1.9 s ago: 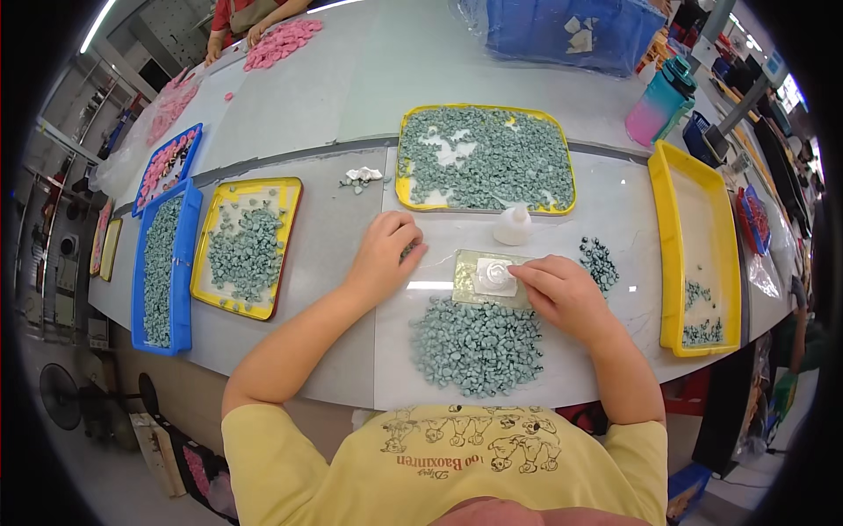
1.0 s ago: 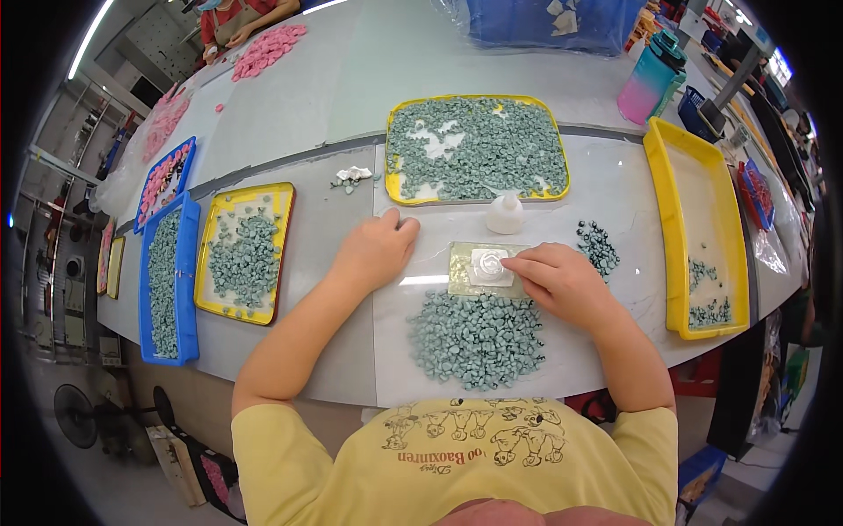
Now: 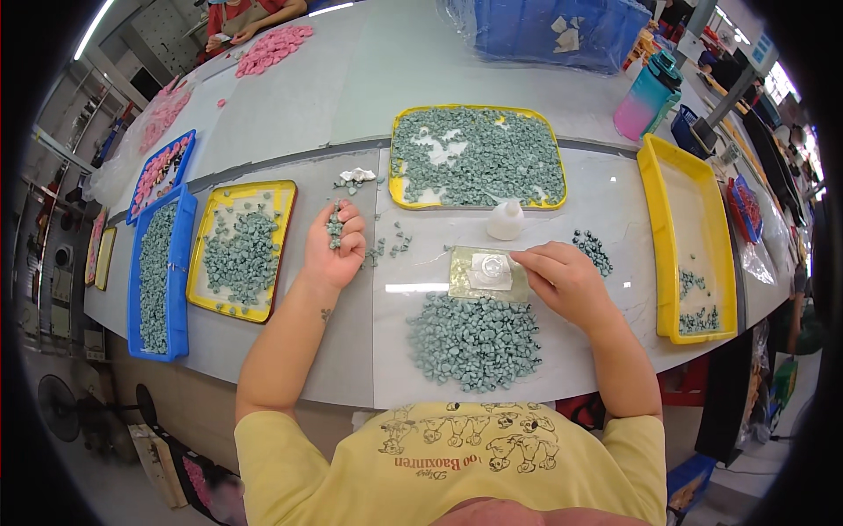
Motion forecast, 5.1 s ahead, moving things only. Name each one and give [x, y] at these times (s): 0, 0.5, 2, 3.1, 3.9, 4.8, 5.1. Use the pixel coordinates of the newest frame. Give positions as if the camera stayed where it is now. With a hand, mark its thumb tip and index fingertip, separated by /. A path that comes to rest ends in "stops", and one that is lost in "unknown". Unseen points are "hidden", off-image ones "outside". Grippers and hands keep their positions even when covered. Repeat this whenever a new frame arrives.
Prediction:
handful of small teal plastic pieces: [335, 229] [338, 223] hidden [417, 261] [419, 259] [402, 255] [408, 277]
small teal and black plastic piece: hidden hidden hidden [515, 243] hidden [462, 248] [467, 245]
left hand: [336, 201]/[339, 206] [336, 199]/[340, 201] [486, 237]/[482, 229] [423, 240]/[431, 243] [426, 239]/[433, 247] [420, 248]/[426, 248] [419, 249]/[422, 263]
right hand: [532, 271]/[520, 256] [535, 274]/[521, 258] [625, 235]/[619, 226] [522, 244]/[526, 237] [499, 256]/[493, 246] [475, 261]/[468, 250] [472, 253]/[473, 247]

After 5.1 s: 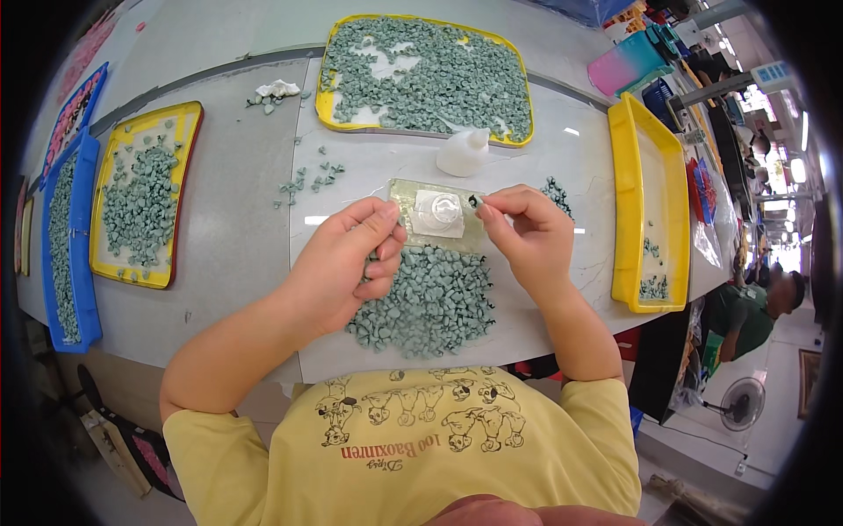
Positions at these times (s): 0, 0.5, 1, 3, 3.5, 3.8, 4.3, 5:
handful of small teal plastic pieces: [370, 258] hidden hidden [378, 237] [375, 242] [365, 239] [359, 242] hidden
small teal and black plastic piece: [474, 201] [462, 234] [449, 252] hidden hidden hidden hidden hidden
small teal and black plastic piece: hidden hidden hidden [495, 204] [472, 201] [458, 200] [436, 206] [432, 241]
left hand: [391, 204]/[397, 232] [427, 238]/[430, 267] [434, 244]/[434, 274] [417, 229]/[420, 229] [411, 232]/[420, 236] [401, 229]/[408, 239] [391, 230]/[395, 244] [405, 242]/[404, 272]
right hand: [482, 215]/[486, 206] [471, 241]/[474, 235] [460, 262]/[458, 255] [504, 213]/[501, 200] [487, 224]/[481, 211] [478, 219]/[470, 201] [458, 227]/[449, 209] [438, 254]/[440, 241]

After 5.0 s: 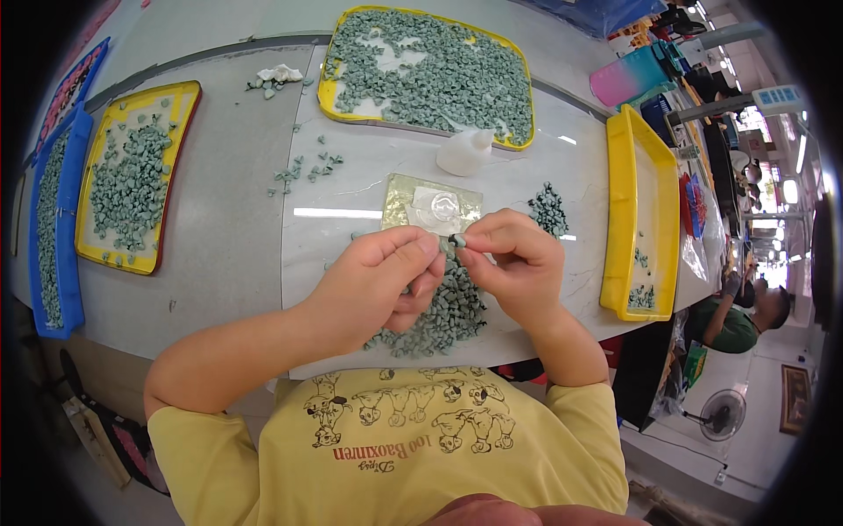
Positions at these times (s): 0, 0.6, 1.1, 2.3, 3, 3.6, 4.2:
handful of small teal plastic pieces: hidden hidden hidden hidden [383, 230] [375, 232] [364, 234]
small teal and black plastic piece: [457, 241] [443, 255] [450, 253] hidden hidden hidden hidden
left hand: [434, 240]/[429, 271] [429, 250]/[423, 278] [439, 263]/[430, 264] [426, 215]/[428, 246] [415, 221]/[431, 231] [417, 227]/[425, 223] [406, 224]/[414, 226]
right hand: [462, 254]/[467, 241] [453, 270]/[452, 264] [459, 270]/[458, 256] [500, 223]/[499, 210] [488, 227]/[484, 211] [490, 222]/[486, 205] [479, 234]/[469, 212]

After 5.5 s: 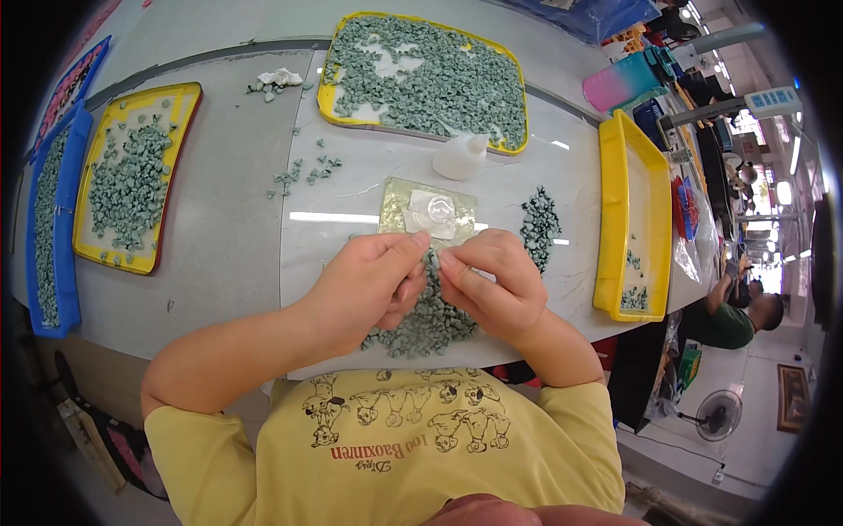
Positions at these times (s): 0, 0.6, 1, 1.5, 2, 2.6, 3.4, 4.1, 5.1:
small teal and black plastic piece: hidden hidden hidden [479, 226] [432, 249] [446, 209] [448, 213] [411, 257] [402, 263]
left hand: [422, 234]/[406, 276] [412, 245]/[408, 282] [409, 243]/[410, 275] [406, 237]/[420, 250] [412, 259]/[430, 262] [409, 242]/[413, 253] [397, 234]/[397, 249] [394, 223]/[376, 281] [387, 244]/[378, 286]
right hand: [445, 275]/[445, 261] [436, 277]/[429, 272] [525, 218]/[524, 207] [490, 237]/[485, 219] [449, 262]/[441, 246] [465, 230]/[459, 211] [453, 231]/[456, 222] [422, 276]/[420, 266] [405, 279]/[409, 280]

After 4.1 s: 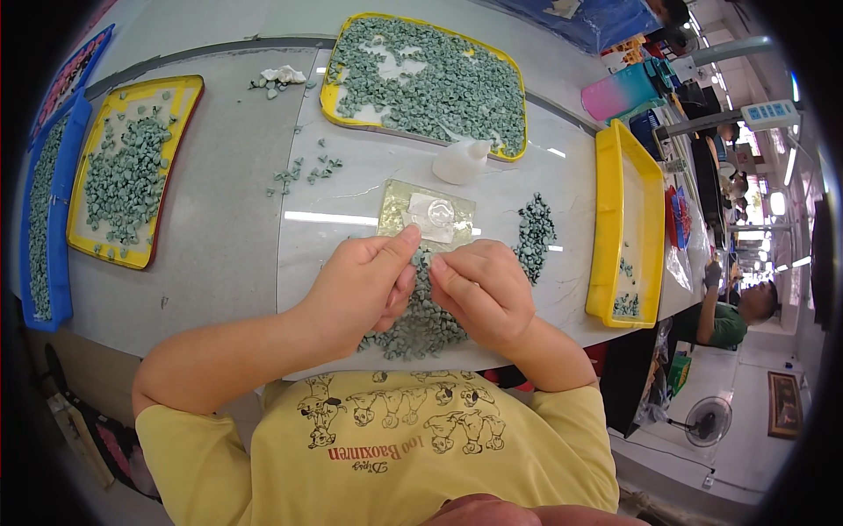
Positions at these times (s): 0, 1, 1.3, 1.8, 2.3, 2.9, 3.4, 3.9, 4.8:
handful of small teal plastic pieces: hidden hidden hidden hidden hidden [409, 267] [398, 264] [388, 262] [371, 258]
small teal and black plastic piece: hidden hidden hidden hidden hidden [477, 251] [445, 257] [454, 216] [452, 227]
left hand: [413, 225]/[394, 282] [408, 246]/[395, 286] [406, 242]/[395, 289] [422, 242]/[408, 290] [436, 254]/[425, 298] [447, 261]/[449, 275] [437, 258]/[441, 270] [422, 261]/[435, 273] [413, 251]/[410, 261]
right hand: [436, 278]/[438, 268] [421, 280]/[428, 281] [420, 282]/[425, 268] [430, 278]/[432, 265] [531, 250]/[528, 240] [478, 266]/[483, 245] [458, 279]/[458, 260] [471, 236]/[465, 218] [461, 237]/[459, 232]

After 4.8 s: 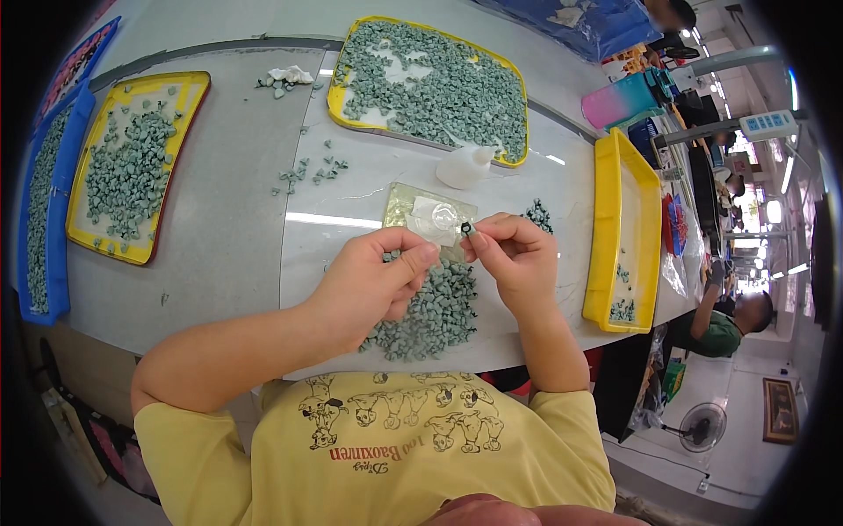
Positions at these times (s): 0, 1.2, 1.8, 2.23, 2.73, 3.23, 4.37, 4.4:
handful of small teal plastic pieces: [390, 256] hidden hidden hidden hidden hidden [408, 263] [408, 263]
small teal and black plastic piece: [466, 229] [422, 261] [452, 267] [451, 264] [453, 255] hidden hidden hidden
left hand: [431, 251]/[427, 261] [415, 235]/[409, 274] [432, 261]/[435, 297] [442, 276]/[442, 292] [440, 263]/[436, 293] [445, 275]/[439, 299] [445, 253]/[452, 261] [445, 253]/[452, 260]
right hand: [474, 238]/[474, 234] [431, 278]/[432, 270] [456, 276]/[462, 269] [459, 273]/[455, 255] [464, 270]/[461, 252] [524, 262]/[525, 249] [469, 262]/[469, 246] [468, 262]/[468, 246]

